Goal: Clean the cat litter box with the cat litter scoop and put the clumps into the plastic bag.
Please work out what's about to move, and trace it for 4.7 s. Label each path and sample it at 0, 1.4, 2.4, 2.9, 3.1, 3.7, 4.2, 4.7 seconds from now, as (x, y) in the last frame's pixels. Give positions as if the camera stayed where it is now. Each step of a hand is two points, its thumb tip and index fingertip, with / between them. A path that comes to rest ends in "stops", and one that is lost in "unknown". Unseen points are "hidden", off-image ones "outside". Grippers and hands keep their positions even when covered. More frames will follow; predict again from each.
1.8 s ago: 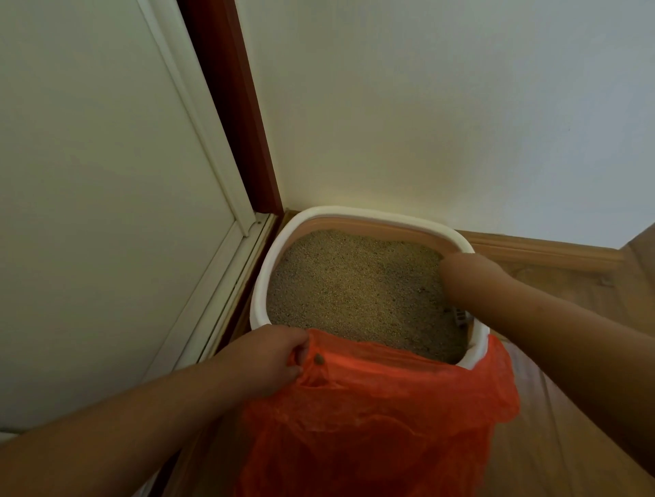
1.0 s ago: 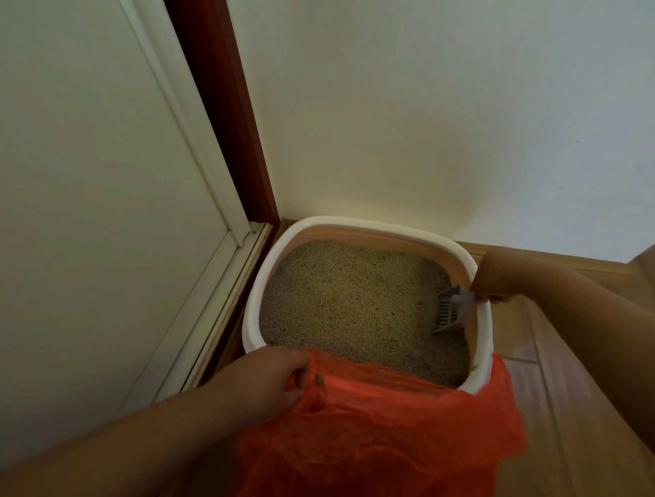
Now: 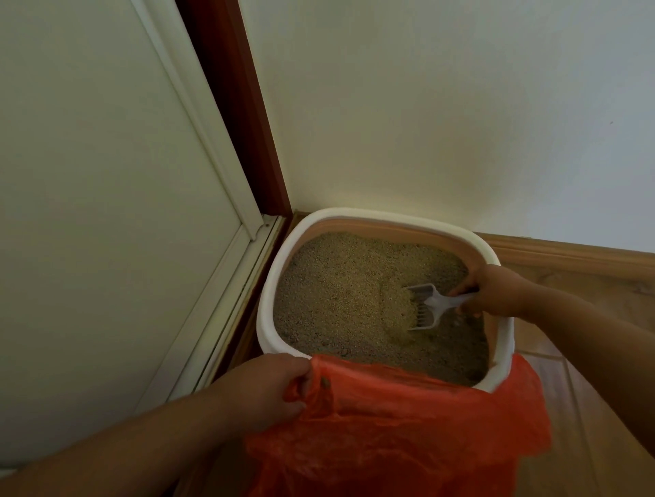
grey slotted litter scoop: (436, 304) (442, 293) (480, 302) (481, 310) (482, 309) (455, 321) (427, 316) (391, 330)
red plastic bag: (397, 431) (390, 432) (382, 431) (378, 417) (377, 418) (387, 429) (389, 434) (391, 438)
left hand: (306, 400)/(304, 389) (309, 387)/(300, 377) (340, 371)/(333, 360) (336, 363)/(326, 354) (334, 365)/(324, 355) (334, 373)/(327, 365) (314, 377)/(303, 370) (307, 385)/(297, 379)
right hand: (465, 310)/(452, 302) (473, 289)/(462, 285) (491, 295)/(493, 279) (463, 273)/(462, 268) (483, 294)/(487, 286) (481, 317)/(476, 309) (453, 318)/(447, 306) (419, 335)/(413, 324)

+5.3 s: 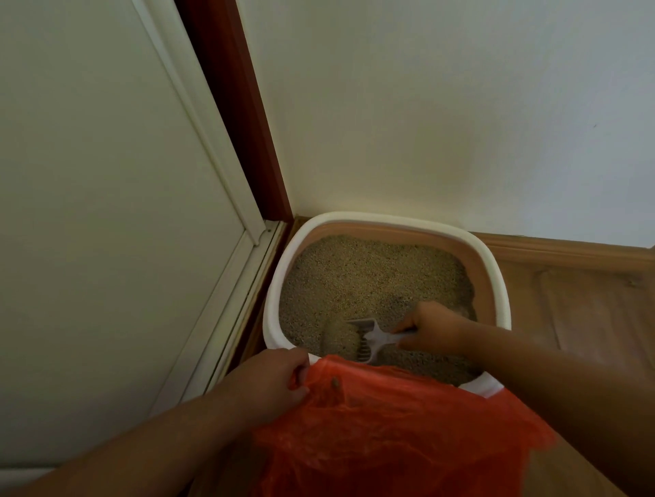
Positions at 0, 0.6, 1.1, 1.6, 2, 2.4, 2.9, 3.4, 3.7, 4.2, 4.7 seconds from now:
grey slotted litter scoop: (377, 338) (352, 331) (328, 328) (318, 316) (334, 299) (394, 291) (428, 297) (433, 299) (429, 328) (412, 377) (420, 414)
red plastic bag: (397, 432) (385, 425) (367, 419) (367, 420) (380, 423) (397, 426) (407, 430) (395, 435) (396, 435) (391, 444) (392, 445)
left hand: (310, 387)/(300, 382) (291, 376)/(283, 373) (290, 376)/(282, 371) (287, 379)/(278, 373) (295, 377)/(286, 371) (326, 376)/(333, 357) (339, 365)/(355, 353) (315, 406)/(349, 333) (320, 412)/(342, 320) (328, 411)/(340, 309) (333, 409)/(346, 305)
right hand: (399, 342)/(391, 337) (374, 336)/(368, 332) (349, 340)/(344, 331) (342, 328)/(341, 321) (363, 317)/(362, 308) (419, 305)/(416, 294) (449, 309)/(445, 296) (459, 308)/(454, 295) (464, 326)/(451, 310) (450, 350)/(428, 335) (440, 371)/(433, 377)

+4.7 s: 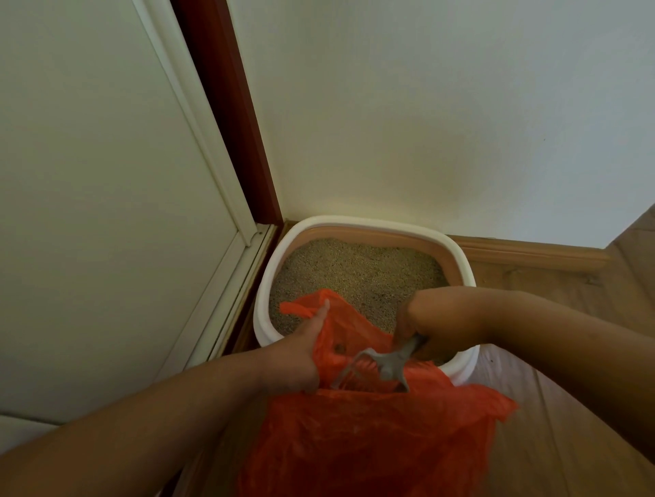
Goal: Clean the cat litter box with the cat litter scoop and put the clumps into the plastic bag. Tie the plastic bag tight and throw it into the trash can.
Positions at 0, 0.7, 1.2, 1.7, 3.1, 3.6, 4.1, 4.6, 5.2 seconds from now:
grey slotted litter scoop: (384, 365) (401, 284) (418, 294) (415, 311) (428, 280) stops
red plastic bag: (368, 415) (372, 410) (375, 427) (374, 418) (394, 420) (413, 382) (466, 333) (473, 321) (507, 324)
left hand: (317, 385)/(330, 294) (318, 338)/(316, 314) (319, 378)/(332, 367) (318, 353)/(324, 336) (411, 336)/(394, 337) (400, 278)/(420, 278) (361, 200)/(396, 163) (434, 197)/(434, 181) (548, 305)/(474, 179)
right hand: (411, 350)/(406, 355) (441, 293)/(431, 282) (442, 301)/(439, 287) (441, 314)/(437, 299) (409, 298)/(410, 298) (448, 282)/(442, 274) (573, 185)/(549, 209) (522, 173)/(490, 190) (538, 184)/(513, 205)

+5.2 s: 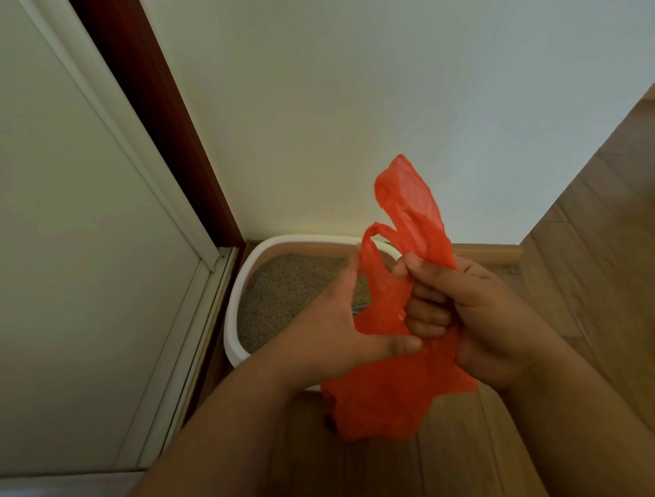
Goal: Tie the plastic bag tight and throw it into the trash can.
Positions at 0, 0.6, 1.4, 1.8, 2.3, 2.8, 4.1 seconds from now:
red plastic bag: (396, 359) (392, 368) (400, 362) (382, 365) (389, 375) (384, 390) (377, 372)
left hand: (423, 341)/(381, 240) (362, 249)/(378, 295) (299, 249)/(327, 243) (297, 236)/(326, 239) (341, 247)/(363, 225) (380, 288)/(382, 213) (372, 268)/(368, 273)
right hand: (410, 261)/(394, 278) (413, 239)/(409, 212) (442, 286)/(418, 255) (441, 243)/(416, 242) (415, 267)/(394, 264) (365, 262)/(346, 262) (375, 271)/(395, 241)

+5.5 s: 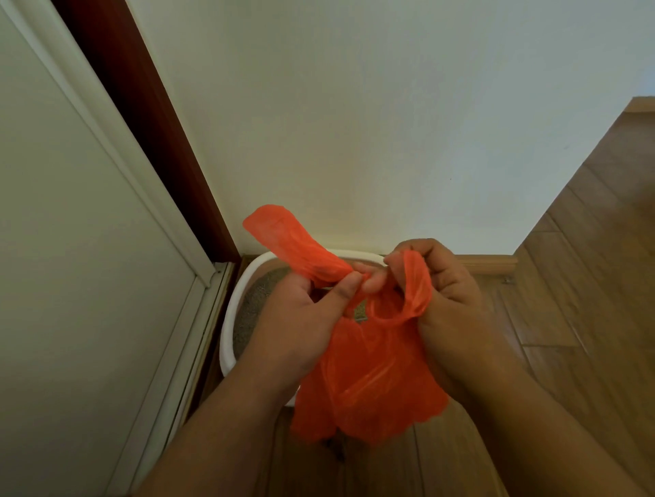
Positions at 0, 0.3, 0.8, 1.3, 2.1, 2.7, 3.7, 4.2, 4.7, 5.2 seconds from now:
red plastic bag: (370, 369) (377, 364) (371, 348) (359, 343) (347, 361) (362, 338) (344, 325) (337, 342) (349, 331) (358, 379)
left hand: (362, 271)/(365, 275) (358, 274)/(374, 265) (329, 251)/(352, 271) (285, 274)/(270, 278) (304, 269)/(318, 262) (340, 272)/(344, 253) (269, 256)/(287, 252) (262, 254)/(266, 245) (283, 251)/(299, 275) (368, 293)/(392, 277)
right hand: (393, 262)/(385, 266) (410, 252)/(387, 254) (431, 235)/(427, 276) (474, 250)/(495, 282) (371, 302)/(385, 345) (379, 280)/(377, 290) (412, 251)/(382, 250) (397, 293)/(376, 298) (405, 253)/(374, 287) (357, 329)/(360, 349)

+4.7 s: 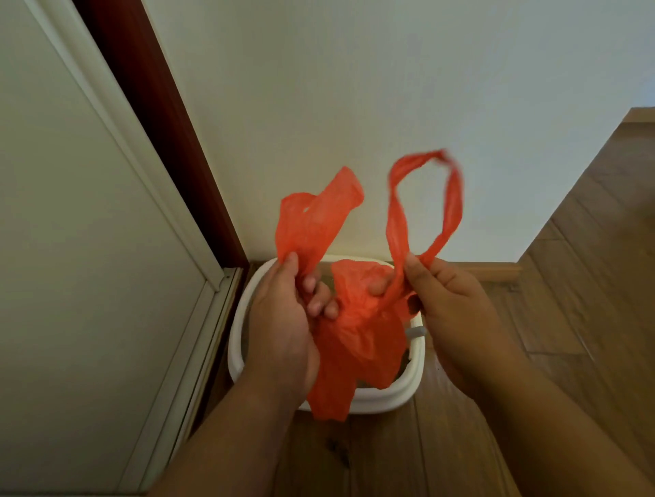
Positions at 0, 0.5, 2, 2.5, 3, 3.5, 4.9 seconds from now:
red plastic bag: (356, 328) (365, 374) (372, 362) (363, 355) (355, 347) (360, 335) (395, 395)
left hand: (294, 252)/(310, 275) (374, 292)/(396, 277) unknown
right hand: (409, 255)/(380, 287) (363, 327)/(367, 346) (375, 307)/(384, 295) (376, 268)/(350, 281) (396, 255)/(375, 292) (438, 246)/(434, 270) (380, 305)/(364, 305)

